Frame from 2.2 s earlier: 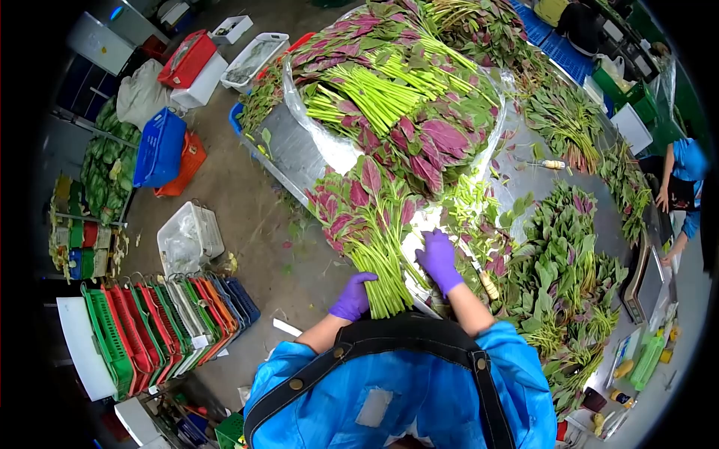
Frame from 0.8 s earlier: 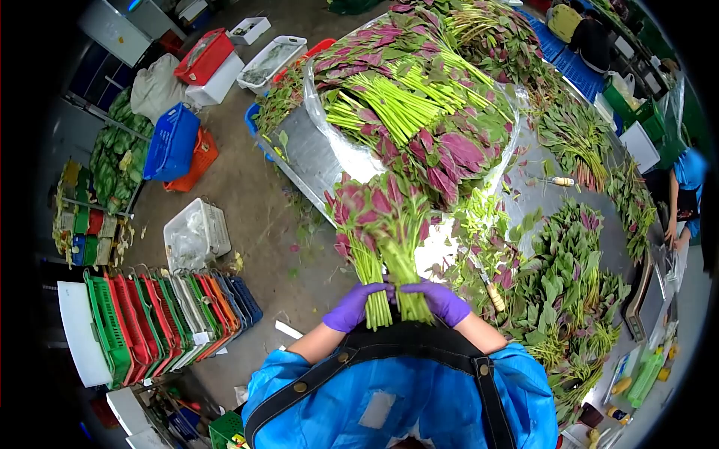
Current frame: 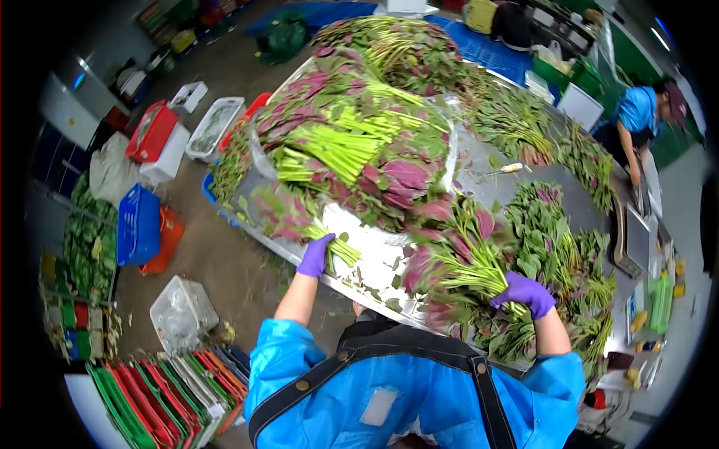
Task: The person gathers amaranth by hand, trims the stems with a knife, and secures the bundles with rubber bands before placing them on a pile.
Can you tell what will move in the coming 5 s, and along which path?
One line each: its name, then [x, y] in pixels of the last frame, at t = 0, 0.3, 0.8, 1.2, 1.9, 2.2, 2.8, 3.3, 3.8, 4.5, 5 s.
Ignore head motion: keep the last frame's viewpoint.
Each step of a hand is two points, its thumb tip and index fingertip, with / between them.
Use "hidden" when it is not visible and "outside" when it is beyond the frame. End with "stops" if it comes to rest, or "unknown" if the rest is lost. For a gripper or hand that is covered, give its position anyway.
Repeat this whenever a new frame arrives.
large amaranth bunch: [465, 256] [487, 254] [423, 302] [431, 291] [401, 285] [391, 283] [406, 290] [410, 285] [415, 277] [412, 276] [417, 278]
left hand: [332, 234]/[334, 235] [366, 240]/[353, 213] [406, 305]/[426, 287] [409, 326]/[422, 278] [384, 307]/[394, 307] [367, 304]/[380, 310] [385, 322]/[390, 323] [384, 323]/[405, 296] [383, 316]/[406, 295] [387, 315]/[391, 259] [392, 324]/[398, 256]
right hand: [493, 307]/[486, 294] [491, 303]/[488, 294] [476, 323]/[466, 315] [473, 290]/[454, 266] [401, 319]/[394, 300] [443, 298]/[436, 290] [417, 289]/[432, 255] [416, 300]/[440, 259] [428, 292]/[432, 276] [491, 256]/[485, 254] [499, 259]/[494, 254]

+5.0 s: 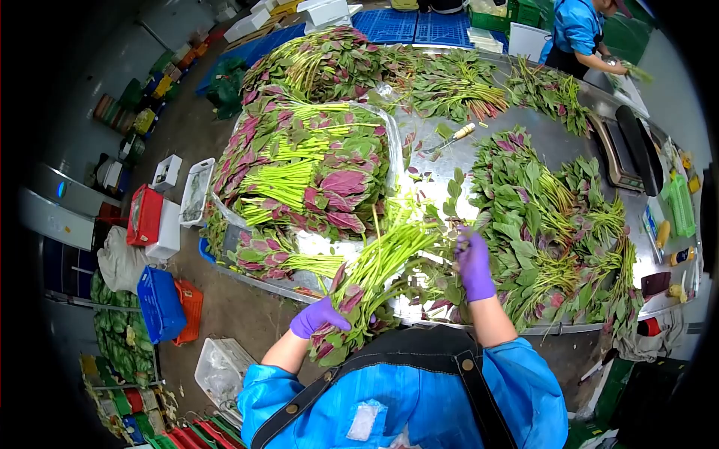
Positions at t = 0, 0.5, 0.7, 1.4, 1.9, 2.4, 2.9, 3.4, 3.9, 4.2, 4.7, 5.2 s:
large amaranth bunch: [368, 281] [379, 283] [381, 291] [379, 308] [379, 311] [376, 309] [373, 304] [368, 302] [370, 302] [369, 295] [376, 294] [382, 294]
left hand: [350, 331]/[349, 264] [359, 335]/[359, 272] [363, 336]/[377, 300] [351, 339]/[364, 296] [354, 340]/[376, 297] [355, 337]/[377, 292] [358, 335]/[380, 295] [358, 336]/[380, 297] [356, 336]/[378, 294] [344, 335]/[369, 291] [344, 342]/[374, 305] [358, 343]/[383, 292]
right hand: [465, 231]/[460, 228] [462, 235]/[464, 221] [416, 271]/[424, 233] [477, 244]/[477, 226] [427, 279]/[419, 274] [413, 280]/[402, 274] [402, 288]/[394, 271] [386, 310]/[373, 299] [391, 308]/[375, 289] [424, 284]/[415, 263] [456, 246]/[445, 236] [408, 275]/[407, 263]

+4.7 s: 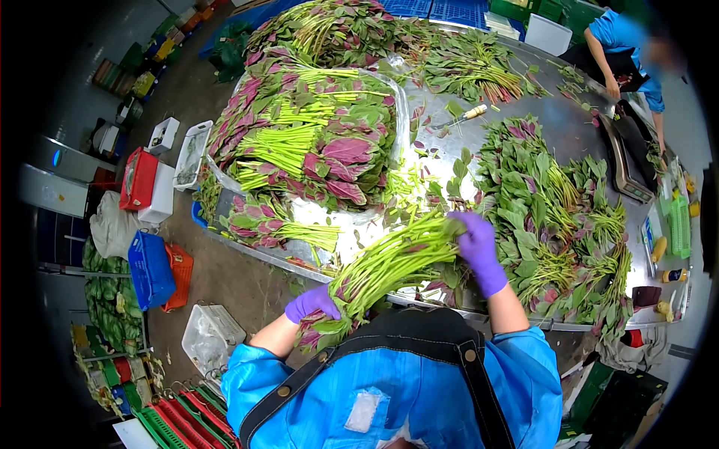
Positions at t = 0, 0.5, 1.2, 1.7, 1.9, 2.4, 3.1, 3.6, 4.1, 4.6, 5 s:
large amaranth bunch: [373, 272] [381, 272] [382, 271] [381, 275] [385, 272] [384, 282] [379, 283] [496, 182] [450, 210] [450, 210] [447, 228]
left hand: [337, 321]/[370, 282] [353, 323]/[381, 269] [348, 330]/[372, 273] [349, 335]/[376, 273] [354, 328]/[375, 275] [346, 327]/[378, 297] [347, 304]/[394, 289] [428, 240]/[432, 222] [430, 261]/[441, 260] [425, 252]/[438, 254] [425, 276]/[435, 270]
right hand: [461, 229]/[451, 217] [409, 255]/[409, 242] [464, 230]/[473, 205] [419, 263]/[435, 206] [448, 242]/[446, 200] [441, 247]/[439, 186] [432, 303]/[413, 296] [451, 257]/[444, 231] [433, 249]/[427, 244] [436, 241]/[428, 235] [443, 270]/[430, 266]

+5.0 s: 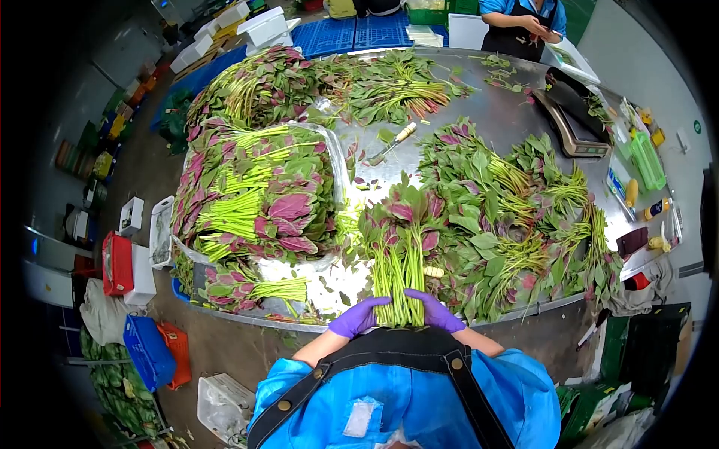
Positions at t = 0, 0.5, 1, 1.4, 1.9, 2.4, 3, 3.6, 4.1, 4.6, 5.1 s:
large amaranth bunch: [400, 253] [425, 230] [402, 219] [378, 253] [446, 198] [389, 232] [392, 240] [391, 236] [412, 231] [389, 246] [388, 247]
left hand: [390, 303]/[400, 294] [354, 286]/[358, 285] [365, 279]/[370, 272] [379, 306]/[384, 297] [347, 291]/[355, 292] [372, 293]/[380, 288] [365, 281]/[377, 289] [379, 287]/[391, 295] [359, 272]/[371, 270] [377, 289]/[381, 283] [386, 291]/[385, 280]
right hand: [407, 292]/[395, 292] [463, 265]/[453, 261] [398, 261]/[393, 259] [378, 296]/[374, 287] [464, 229]/[462, 223] [385, 268]/[385, 260] [401, 296]/[398, 282] [387, 282]/[387, 271] [432, 287]/[421, 266] [401, 291]/[397, 279] [401, 299]/[394, 281]

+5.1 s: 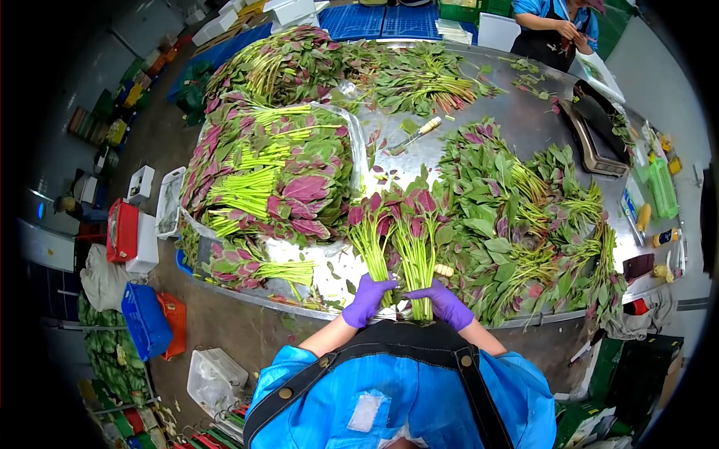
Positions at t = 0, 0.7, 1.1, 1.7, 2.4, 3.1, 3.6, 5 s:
large amaranth bunch: [402, 240] [409, 238] [409, 238] [399, 239] [398, 244] [390, 244] stops
left hand: [395, 285]/[395, 273] [395, 263]/[397, 264] [372, 274]/[371, 274] [377, 285]/[377, 272] [398, 293]/[406, 284] [389, 287]/[399, 281] [391, 290]/[400, 280] [395, 290]/[403, 276]
right hand: [409, 294]/[404, 276] [419, 288]/[412, 268] [422, 282]/[413, 259] [402, 280]/[396, 263] [394, 287]/[399, 286] [404, 268]/[410, 249] [410, 278]/[413, 268] [411, 252]/[410, 245]

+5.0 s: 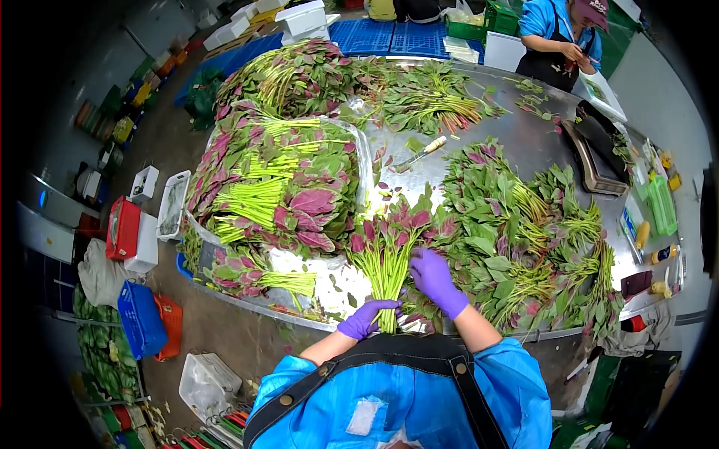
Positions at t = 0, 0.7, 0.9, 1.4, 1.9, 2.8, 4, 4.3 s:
large amaranth bunch: [390, 255] [388, 257] [388, 254] [398, 248] [394, 238] [395, 256] stops
right hand: [413, 267]/[412, 260] [416, 242]/[419, 235] [416, 252]/[418, 244] [438, 240]/[438, 239] [453, 244]/[458, 234] [394, 298]/[391, 292] [394, 298]/[390, 291] [387, 299]/[384, 296]

